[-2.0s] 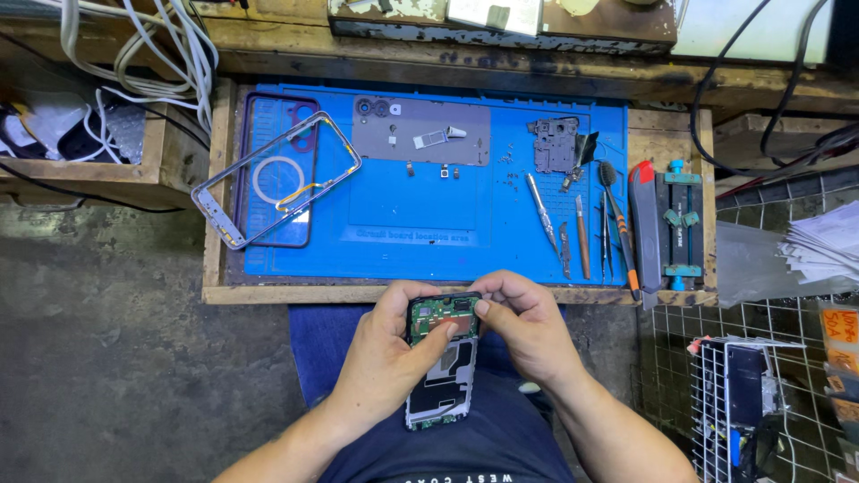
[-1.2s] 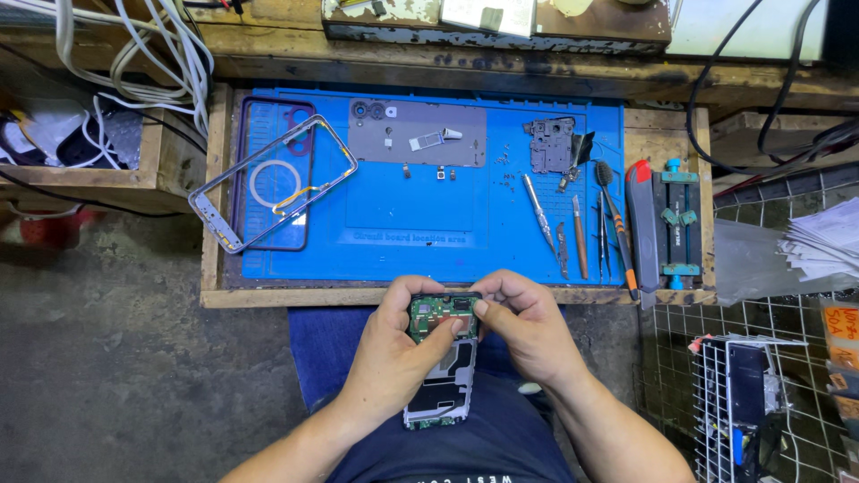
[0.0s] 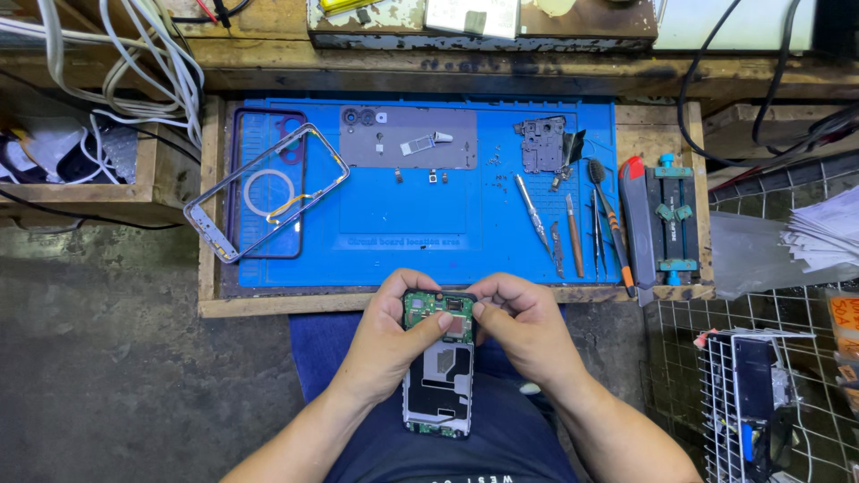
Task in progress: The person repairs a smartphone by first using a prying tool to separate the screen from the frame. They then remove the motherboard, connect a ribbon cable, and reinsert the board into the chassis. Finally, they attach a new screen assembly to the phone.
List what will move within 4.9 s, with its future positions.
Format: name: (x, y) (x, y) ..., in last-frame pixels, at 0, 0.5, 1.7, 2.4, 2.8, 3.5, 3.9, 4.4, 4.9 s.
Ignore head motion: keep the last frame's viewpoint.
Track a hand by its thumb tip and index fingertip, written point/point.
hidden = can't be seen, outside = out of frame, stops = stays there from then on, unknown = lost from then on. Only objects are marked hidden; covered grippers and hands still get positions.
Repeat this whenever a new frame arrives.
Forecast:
left hand: (448, 315)/(437, 291) (458, 333)/(442, 313) (438, 331)/(434, 305) (442, 342)/(433, 310) stops
right hand: (475, 305)/(463, 300) (478, 318)/(474, 321) (480, 335)/(470, 314) (478, 339)/(471, 316) (480, 340)/(472, 316) (479, 340)/(471, 316) (479, 342)/(472, 316) (478, 341)/(472, 320) (476, 341)/(469, 323)

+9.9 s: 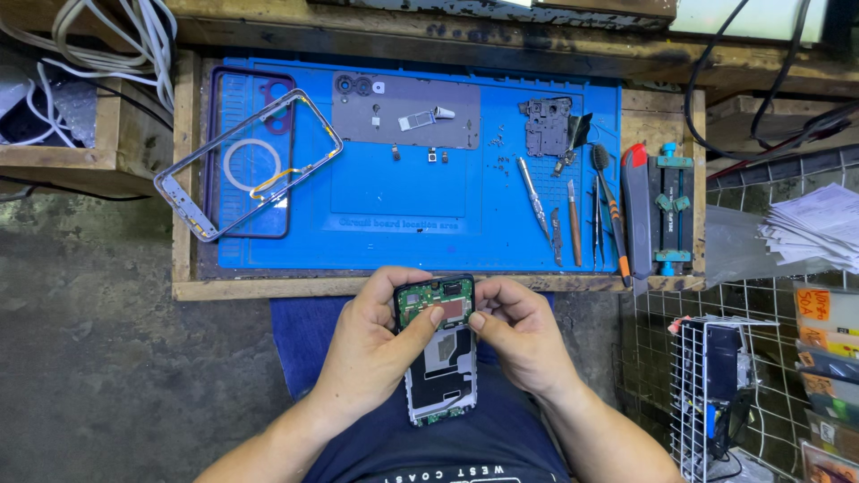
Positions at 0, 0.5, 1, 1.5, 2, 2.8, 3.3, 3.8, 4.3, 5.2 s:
opened smartphone chassis with green motherboard: (438, 350) (440, 351) (440, 352) (441, 349) (449, 342) (446, 329) (445, 312) (403, 294) (380, 279) (379, 285)
tiny camera module with flex connector: (396, 153) (396, 153) (396, 153) (396, 153) (396, 153) (396, 153) (396, 153) (396, 153) (373, 144) (337, 223)
left hand: (436, 314)/(433, 284) (441, 317)/(438, 285) (442, 320)/(438, 291) (442, 316)/(438, 286) (442, 308)/(441, 279) (424, 288)/(430, 266) (418, 275)/(427, 261) (387, 260)/(371, 217) (359, 243)/(343, 202) (365, 244)/(353, 202)
right hand: (473, 317)/(466, 300) (476, 323)/(467, 300) (475, 322)/(467, 304) (474, 319)/(466, 301) (476, 302)/(475, 281) (472, 285)/(471, 265) (467, 269)/(464, 242) (460, 221)/(459, 195) (390, 155)/(388, 137) (386, 220)/(370, 208)

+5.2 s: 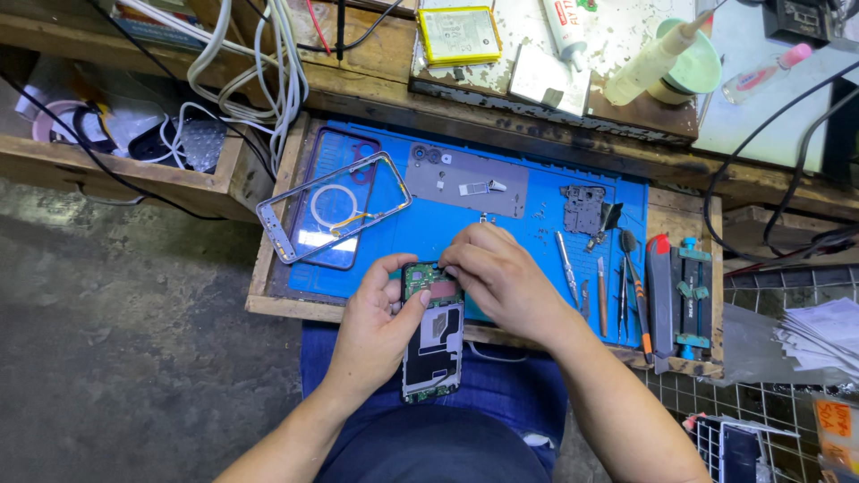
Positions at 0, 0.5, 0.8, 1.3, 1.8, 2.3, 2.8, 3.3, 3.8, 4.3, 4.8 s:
opened smartphone chassis with green motherboard: (432, 331) (432, 334) (433, 334) (434, 334) (433, 335) (435, 337) (437, 335) (440, 339) (441, 318) (439, 330) (436, 311)
left hand: (427, 294)/(422, 259) (427, 295)/(423, 262) (428, 295)/(424, 261) (429, 295)/(424, 263) (430, 295)/(425, 263) (431, 297)/(425, 266) (431, 300)/(429, 270) (436, 299)/(437, 278) (419, 281)/(411, 254) (416, 277)/(413, 262) (409, 307)/(402, 274)
right hand: (452, 276)/(443, 265) (444, 274)/(441, 264) (447, 271)/(444, 259) (444, 268)/(436, 263) (446, 273)/(437, 262) (443, 272)/(436, 264) (452, 278)/(443, 268) (445, 280)/(442, 273) (465, 294)/(454, 264) (458, 304)/(446, 275) (487, 263)/(483, 247)

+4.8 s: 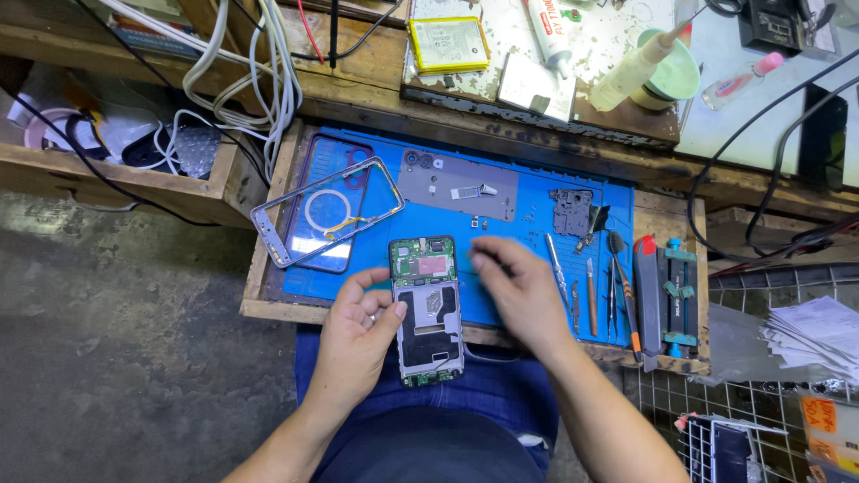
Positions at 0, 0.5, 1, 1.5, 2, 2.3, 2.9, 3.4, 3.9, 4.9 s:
opened smartphone chassis with green motherboard: (427, 311) (427, 307) (430, 316) (440, 319) (446, 325) (446, 325) (447, 326) (445, 326) (455, 327) (456, 339)
square silver camera module: (474, 223) (467, 221) (478, 232) (468, 257) (437, 262) (440, 270) (437, 268) (445, 264) (456, 266) (453, 289)
left hand: (400, 307)/(394, 275) (405, 306)/(402, 276) (412, 311)/(412, 282) (424, 313)/(423, 284) (431, 318)/(431, 286) (431, 317)/(433, 285) (431, 318)/(433, 286) (429, 317)/(432, 288) (436, 322)/(436, 291) (439, 316)/(438, 287)
right hand: (476, 262)/(472, 248) (465, 228)/(472, 222) (482, 235)/(484, 229) (473, 265)/(474, 257) (444, 276)/(439, 257) (449, 279)/(441, 261) (442, 276)/(440, 260) (453, 274)/(457, 253) (469, 276)/(479, 236) (456, 304)/(458, 270)

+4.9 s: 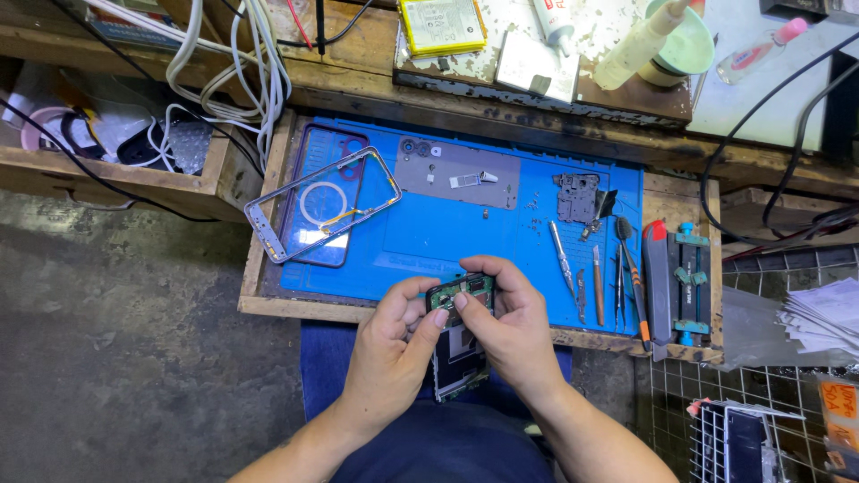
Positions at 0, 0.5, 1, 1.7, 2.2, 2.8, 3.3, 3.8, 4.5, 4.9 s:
opened smartphone chassis with green motherboard: (460, 337) (458, 339) (460, 341) (458, 343) (459, 344) (460, 342) (460, 343) (454, 346) (437, 295) (436, 301)
square silver camera module: (456, 286) (452, 291) (453, 295) (455, 303) (454, 304) (452, 298) (452, 295) (448, 298) hidden hidden
left hand: (442, 314)/(440, 283) (435, 307)/(440, 294) (442, 314)/(437, 298) (443, 322)/(436, 301) (442, 323)/(437, 308) (436, 311)/(437, 303) (438, 308)/(438, 303) (437, 308)/(437, 304) (418, 308)/(417, 279) (419, 311)/(417, 286)
right hand: (461, 299)/(462, 265) (454, 300)/(460, 273) (455, 304)/(461, 278) (457, 312)/(461, 283) (456, 314)/(461, 287) (458, 308)/(460, 279) (456, 303)/(458, 279) (450, 306)/(454, 285) (501, 222)/(503, 210) (489, 219)/(494, 217)

